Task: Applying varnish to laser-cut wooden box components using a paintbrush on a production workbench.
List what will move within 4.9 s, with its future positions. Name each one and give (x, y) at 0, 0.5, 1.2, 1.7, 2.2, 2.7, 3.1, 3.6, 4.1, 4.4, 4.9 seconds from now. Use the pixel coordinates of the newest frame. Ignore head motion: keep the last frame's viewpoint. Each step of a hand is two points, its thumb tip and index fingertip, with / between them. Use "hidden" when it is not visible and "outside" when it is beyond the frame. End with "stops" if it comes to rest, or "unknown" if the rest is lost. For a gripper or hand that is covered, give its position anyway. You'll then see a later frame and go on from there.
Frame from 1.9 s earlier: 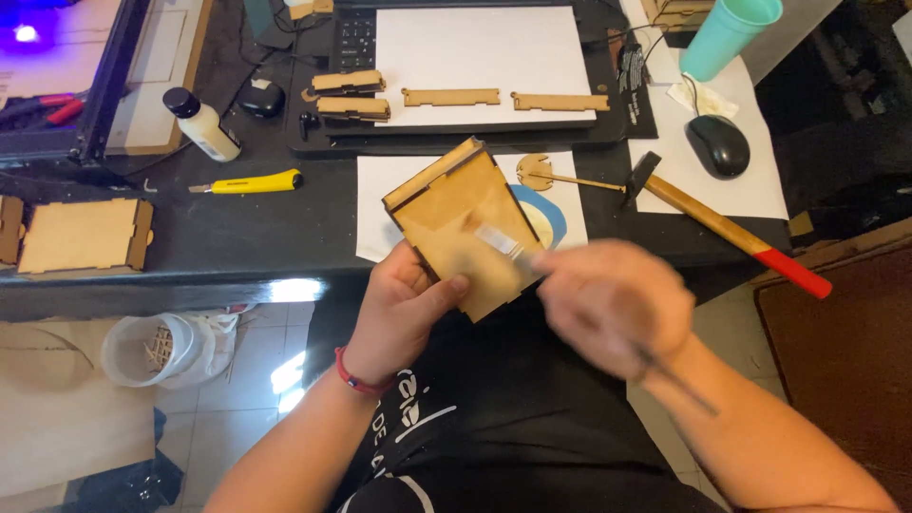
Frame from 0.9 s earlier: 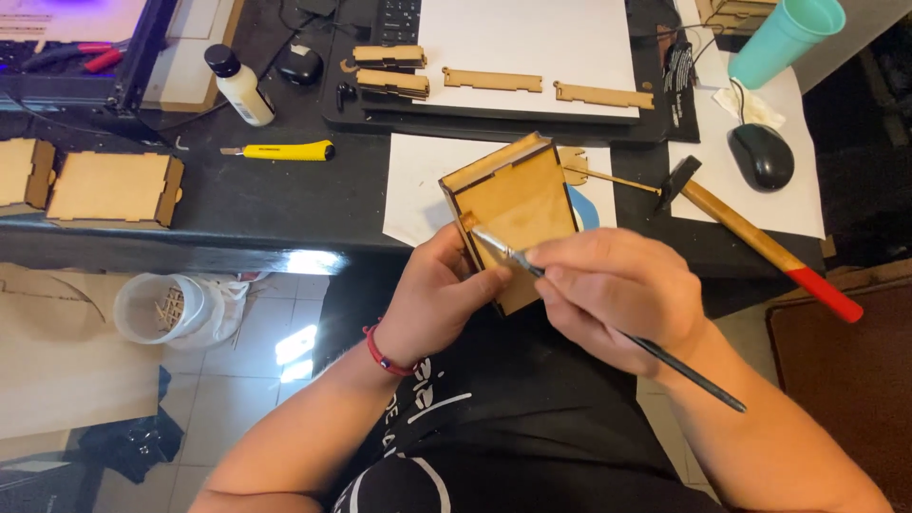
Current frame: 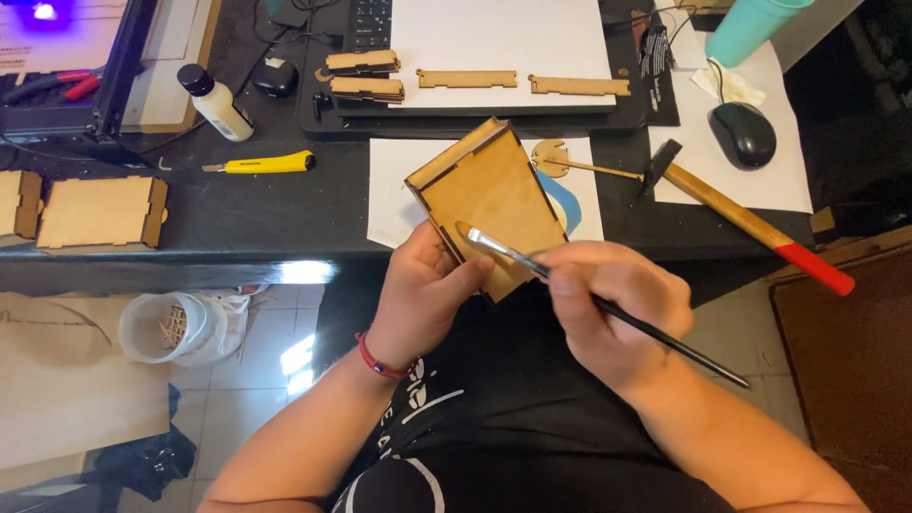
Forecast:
laser-cut wooden box: (487, 208) (480, 205) (470, 218) (455, 230) (425, 240) (432, 240) (466, 211) (466, 206) (467, 205) (456, 204) (458, 208)
black-handled paintbrush: (601, 304) (604, 286) (619, 293) (708, 281) (631, 220) (601, 208) (610, 209) (594, 208) (597, 206) (632, 192) (580, 239)
left hand: (489, 254)/(485, 226) (486, 251)/(480, 222) (467, 257)/(468, 226) (440, 267)/(450, 224) (420, 276)/(420, 252) (429, 275)/(430, 246) (440, 223)/(467, 221) (438, 218)/(465, 218) (440, 215)/(467, 214) (441, 218)/(453, 198) (463, 249)/(455, 210)
right hand: (548, 260)/(555, 293) (561, 243)/(564, 255) (574, 269)/(564, 259) (639, 258)/(632, 248) (594, 216)/(595, 208) (568, 200)/(570, 197) (573, 204)/(577, 197) (563, 206)/(562, 201) (562, 205)/(563, 202) (610, 185)/(616, 192) (541, 230)/(549, 227)

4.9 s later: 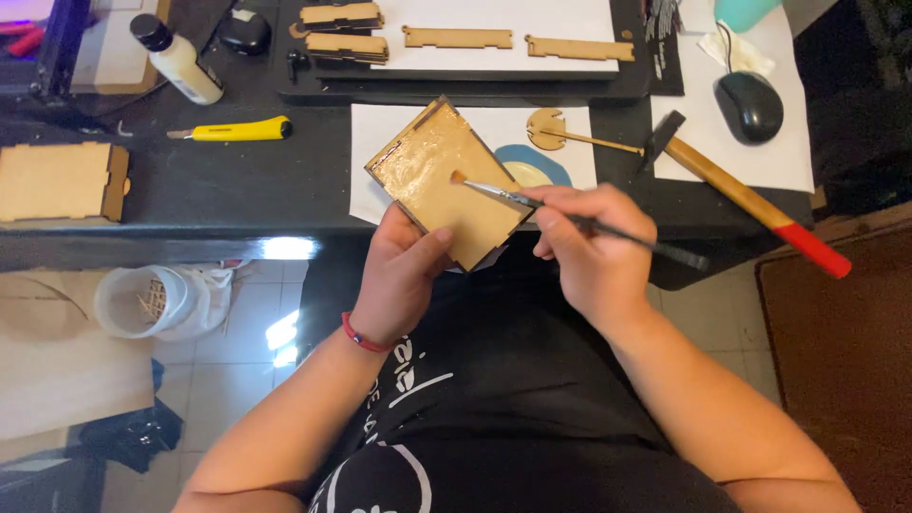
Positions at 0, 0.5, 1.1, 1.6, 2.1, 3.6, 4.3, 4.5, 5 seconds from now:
laser-cut wooden box: (447, 184) (434, 177) (446, 183) (446, 186) (450, 184) (445, 199) (445, 214) (445, 218) (454, 216)
black-handled paintbrush: (577, 219) (599, 274) (543, 276) (570, 251) (560, 247) (635, 273) (627, 257) (636, 341) (698, 168)
left hand: (452, 229)/(444, 185) (440, 243)/(426, 185) (451, 252)/(440, 194) (458, 254)/(443, 195) (463, 253)/(452, 200) (438, 254)/(441, 203) (420, 275)/(438, 212) (420, 277)/(440, 205) (421, 275)/(447, 207)
right hand: (536, 210)/(545, 206) (544, 251)/(553, 248) (492, 253)/(495, 263) (518, 218)/(524, 234) (510, 219)/(520, 230) (566, 255)/(564, 253) (544, 235)/(554, 222) (547, 323)/(544, 300) (590, 207)/(585, 215)

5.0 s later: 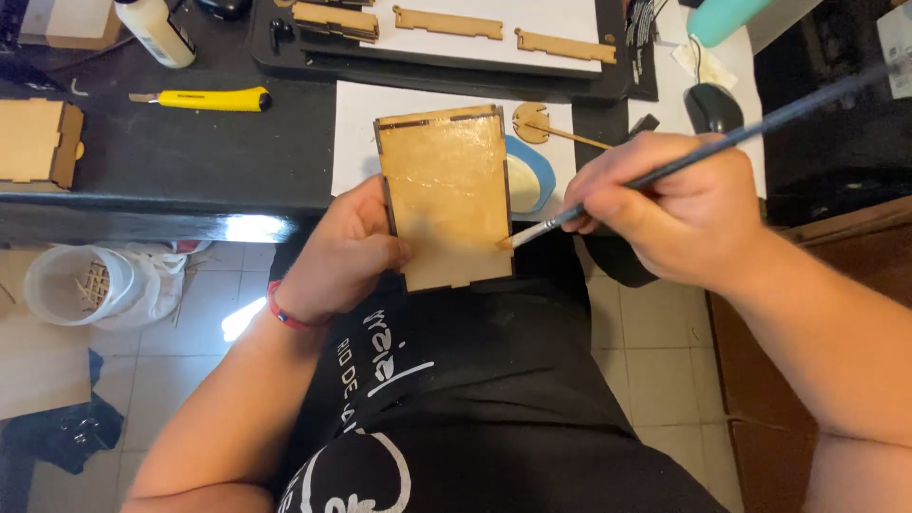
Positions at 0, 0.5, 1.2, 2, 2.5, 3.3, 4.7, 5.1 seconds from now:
laser-cut wooden box: (446, 198) (448, 204) (435, 170) (457, 162) (456, 164) (458, 169) (453, 150) (445, 153)
black-handled paintbrush: (691, 157) (644, 307) (626, 264) (585, 275) (574, 272) (577, 282) (612, 264) (604, 267)
left hand: (410, 256)/(438, 190) (412, 256)/(441, 192) (420, 240)/(438, 180) (453, 241)/(453, 173) (463, 253)/(456, 177) (465, 259)/(455, 191) (462, 249)/(443, 161) (427, 228)/(427, 164)
right hand: (588, 191)/(581, 199) (544, 293)/(568, 281) (568, 251)/(563, 232) (527, 246)/(523, 236) (514, 246)/(507, 230) (517, 254)/(502, 253) (549, 233)/(545, 218) (550, 240)/(540, 226)

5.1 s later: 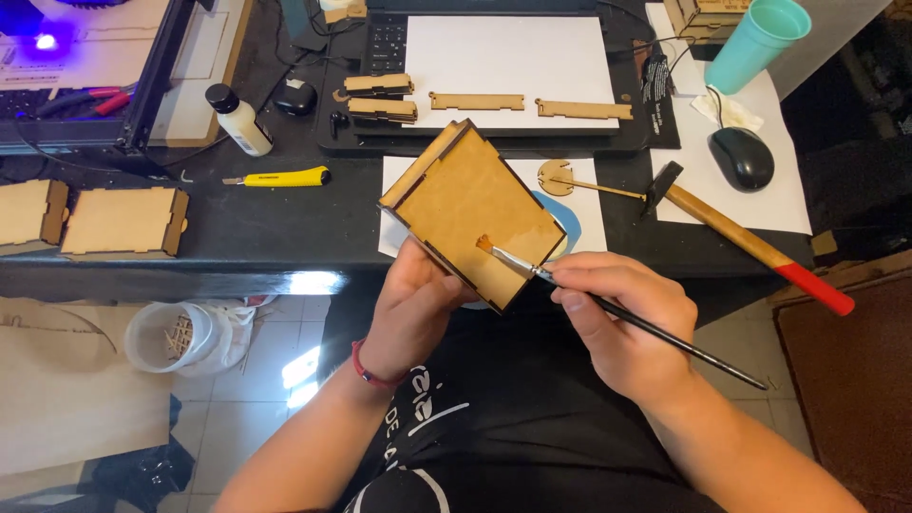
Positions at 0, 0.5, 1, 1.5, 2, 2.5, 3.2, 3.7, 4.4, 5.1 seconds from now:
laser-cut wooden box: (473, 215) (452, 260) (440, 265) (447, 251) (418, 272) (413, 277) (443, 264) (450, 264) (434, 274) (420, 262)
black-handled paintbrush: (620, 312) (627, 321) (653, 307) (632, 338) (701, 231) (627, 224) (650, 232) (678, 302) (711, 316) (703, 314)
left hand: (459, 280)/(458, 225) (457, 334)/(457, 271) (447, 346)/(452, 206) (452, 326)/(467, 264) (461, 324)/(450, 252) (460, 326)/(451, 255) (414, 325)/(407, 268) (416, 326)/(407, 263) (443, 302)/(437, 194) (429, 337)/(428, 209)
right hand: (567, 288)/(558, 276) (573, 314)/(560, 304) (592, 281)/(588, 275) (564, 335)/(556, 328) (637, 220)/(647, 216) (587, 226)/(586, 222) (639, 222)/(644, 226) (605, 280)/(615, 279) (631, 288)/(643, 288) (618, 296)/(628, 298)

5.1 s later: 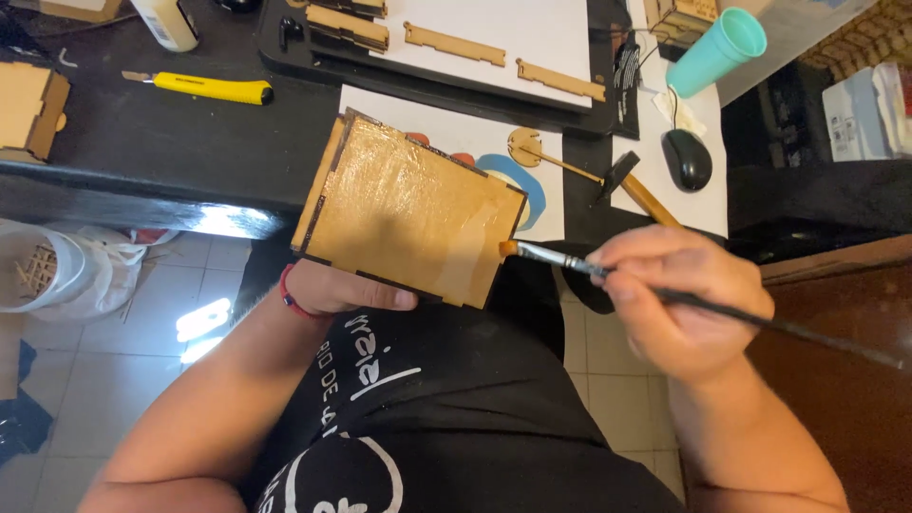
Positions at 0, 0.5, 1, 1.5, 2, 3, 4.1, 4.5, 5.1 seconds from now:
laser-cut wooden box: (409, 211) hidden hidden hidden hidden (424, 229) (428, 189) (413, 205) (418, 210)
black-handled paintbrush: (695, 301) (692, 350) (688, 308) (704, 314) (725, 254) (725, 278) (668, 317) (645, 353) (679, 311)
right hand: (613, 274)/(621, 278) (604, 313)/(611, 316) (607, 270)/(617, 276) (613, 271)/(655, 289) (626, 238)/(619, 234) (628, 260)/(633, 272) (610, 303)/(611, 290) (598, 314)/(602, 313) (639, 276)/(641, 271)

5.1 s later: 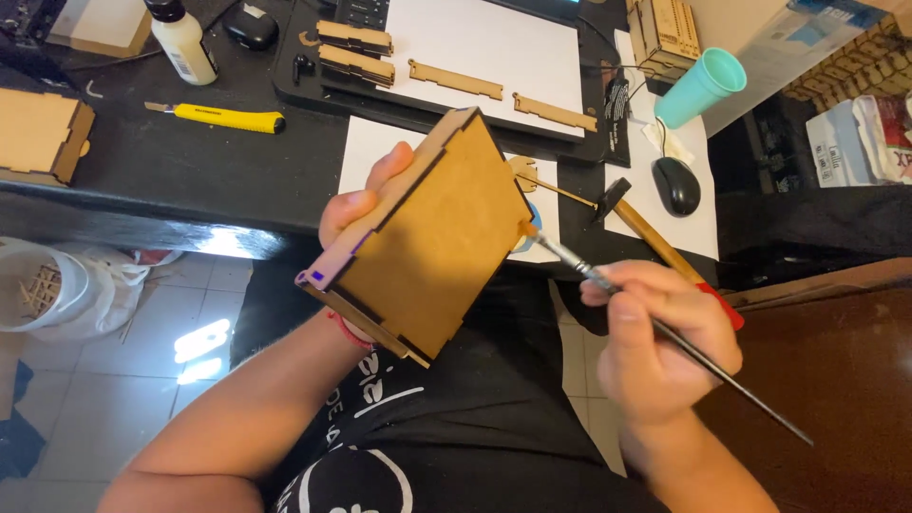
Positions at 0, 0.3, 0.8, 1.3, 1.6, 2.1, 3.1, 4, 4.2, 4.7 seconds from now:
laser-cut wooden box: (422, 237) (418, 219) (418, 210) (428, 217) (424, 222) (431, 224) (441, 229) (436, 238) (436, 245) (348, 237)
black-handled paintbrush: (664, 331) (627, 375) (659, 344) (660, 292) (667, 303) (654, 290) (632, 283) (616, 280) (629, 280) (699, 310)
left hand: (389, 266)/(370, 194) (392, 251)/(362, 193) (350, 170)/(392, 134) (389, 244)/(366, 174) (357, 209)/(361, 181) (384, 251)/(371, 189) (449, 253)/(395, 195) (428, 263)/(389, 199) (418, 270)/(385, 204) (389, 296)/(340, 199)
right hand: (626, 298)/(628, 294) (588, 344)/(579, 364) (602, 276)/(592, 317) (612, 244)/(601, 240) (610, 248)/(603, 282) (603, 235)/(594, 251) (580, 240)/(584, 242) (577, 222)/(567, 230) (587, 219)/(574, 232) (684, 290)/(689, 285)

